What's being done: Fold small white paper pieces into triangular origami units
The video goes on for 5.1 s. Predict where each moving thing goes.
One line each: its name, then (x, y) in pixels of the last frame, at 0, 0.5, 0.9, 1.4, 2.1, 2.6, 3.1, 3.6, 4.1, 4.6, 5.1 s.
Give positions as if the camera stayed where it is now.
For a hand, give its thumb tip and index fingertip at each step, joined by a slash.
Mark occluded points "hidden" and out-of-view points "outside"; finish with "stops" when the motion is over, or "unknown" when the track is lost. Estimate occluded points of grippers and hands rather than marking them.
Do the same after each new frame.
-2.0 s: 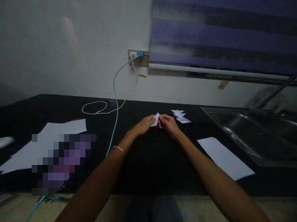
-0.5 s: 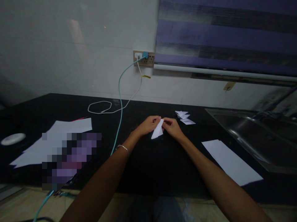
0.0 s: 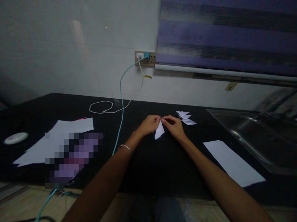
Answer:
small folded white paper: (160, 130) (159, 131) (159, 130) (158, 130) (163, 126) (165, 126) (162, 124) (163, 120) (161, 119) (162, 123) (164, 116)
left hand: (161, 118)/(158, 125) (162, 121)/(161, 125) (162, 120)/(160, 124) (160, 120)/(159, 122) (164, 121)/(163, 127) (164, 127)/(165, 126) (161, 123)/(162, 120) (162, 122)/(163, 115) (166, 121)/(166, 123) (167, 125)/(166, 130) (165, 120)/(162, 126)
right hand: (162, 120)/(161, 120) (161, 122)/(160, 123) (161, 121)/(161, 122) (161, 122)/(158, 122) (165, 119)/(163, 119) (164, 118)/(162, 119) (162, 123)/(164, 114) (167, 120)/(163, 117) (169, 119)/(166, 113) (164, 120)/(163, 120) (167, 116)/(166, 118)

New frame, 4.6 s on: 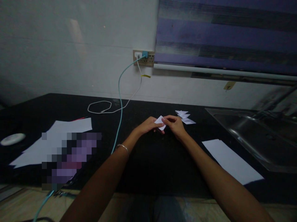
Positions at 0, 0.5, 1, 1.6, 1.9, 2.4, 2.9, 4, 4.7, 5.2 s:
small folded white paper: (161, 122) (162, 116) (163, 119) (163, 125) (167, 119) (165, 121) (160, 116) (163, 115) stops
left hand: (166, 125)/(165, 130) (164, 120)/(161, 125) (166, 123)/(160, 131) (165, 120)/(162, 126) (163, 118)/(164, 117) (163, 121)/(165, 118) (159, 115)/(160, 113) (160, 115)/(161, 113) (160, 114)/(158, 114) (161, 116)/(163, 112)

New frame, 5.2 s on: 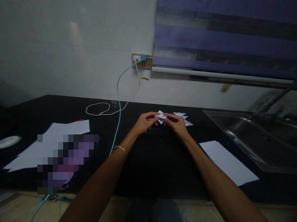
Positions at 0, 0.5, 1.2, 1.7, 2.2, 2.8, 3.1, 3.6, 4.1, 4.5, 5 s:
small folded white paper: (161, 117) (161, 116) (160, 119) (160, 118) (160, 118) (159, 118) (159, 119) (158, 120) (159, 120) (159, 122) (159, 122)
left hand: (159, 118)/(161, 114) (161, 121)/(162, 119) (158, 117)/(157, 119) (157, 117)/(156, 118) (157, 117)/(155, 117) (156, 117)/(154, 117) (157, 118)/(155, 118) (158, 119)/(157, 121) (158, 119)/(159, 115) (159, 120)/(160, 117) (160, 122)/(160, 121)
right hand: (165, 119)/(164, 114) (164, 121)/(163, 115) (164, 119)/(164, 120) (164, 118)/(164, 119) (165, 118)/(165, 118) (165, 120)/(165, 119) (164, 120)/(165, 116) (162, 121)/(162, 121) (163, 121)/(164, 114) (162, 121)/(161, 120) (161, 122)/(161, 121)

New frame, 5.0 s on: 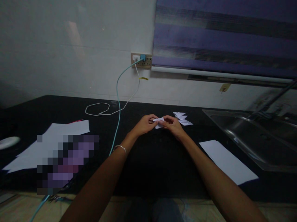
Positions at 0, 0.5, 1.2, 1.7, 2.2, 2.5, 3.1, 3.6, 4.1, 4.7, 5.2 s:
left hand: (160, 122)/(160, 121) (160, 121)/(159, 121) (157, 118)/(154, 124) (160, 121)/(158, 124) (159, 118)/(157, 122) (158, 117)/(155, 121) (159, 118)/(156, 123) (160, 119)/(158, 125) (158, 116)/(159, 122) (158, 119)/(158, 116) (156, 119)/(158, 117)
right hand: (160, 122)/(160, 121) (161, 121)/(161, 121) (161, 121)/(161, 122) (159, 123)/(159, 125) (161, 120)/(160, 125) (161, 120)/(161, 126) (160, 120)/(160, 124) (161, 122)/(159, 124) (163, 118)/(161, 117) stops

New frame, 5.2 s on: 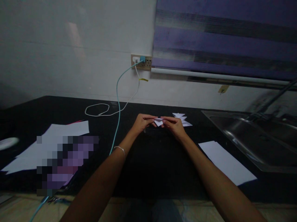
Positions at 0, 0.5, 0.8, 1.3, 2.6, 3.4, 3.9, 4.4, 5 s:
small folded white paper: (158, 121) (159, 125) (159, 123) (160, 125) (161, 123) (160, 126) stops
left hand: (156, 120)/(158, 118) (159, 119)/(161, 128) (162, 124)/(160, 131) (160, 120)/(162, 130) (162, 124)/(164, 127) (162, 125)/(162, 131) (161, 126)/(162, 125) (160, 128)/(160, 125) (160, 126)/(159, 128)
right hand: (163, 121)/(161, 117) (163, 123)/(159, 121) (164, 121)/(161, 116) (162, 121)/(160, 119) (162, 119)/(161, 124) (160, 123)/(160, 122) (161, 123)/(163, 117) (159, 125)/(160, 126) (161, 124)/(161, 125)

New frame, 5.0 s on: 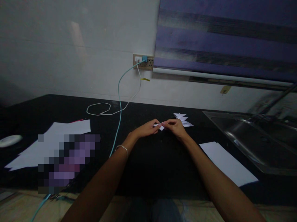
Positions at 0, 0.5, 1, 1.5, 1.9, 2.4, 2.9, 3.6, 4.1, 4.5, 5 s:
small folded white paper: (161, 126) (162, 126) (162, 128) (163, 125) (160, 123) (158, 122) (160, 125) (159, 124) (161, 121) (159, 120) (162, 127)
left hand: (162, 126)/(160, 128) (161, 123)/(158, 132) (162, 126)/(157, 133) (162, 125)/(162, 125) (160, 123)/(160, 118) (160, 121)/(159, 129) (162, 121)/(161, 129) (161, 123)/(161, 122) (160, 117)/(163, 121) (164, 123)/(162, 128) (165, 124)/(161, 134)
right hand: (162, 123)/(163, 125) (163, 122)/(163, 124) (162, 124)/(161, 125) (163, 122)/(164, 125) (162, 122)/(162, 123) (159, 126)/(159, 123) (161, 126)/(161, 124) (161, 124)/(161, 122) (165, 120)/(162, 119) (165, 121)/(162, 117) (161, 122)/(161, 124)

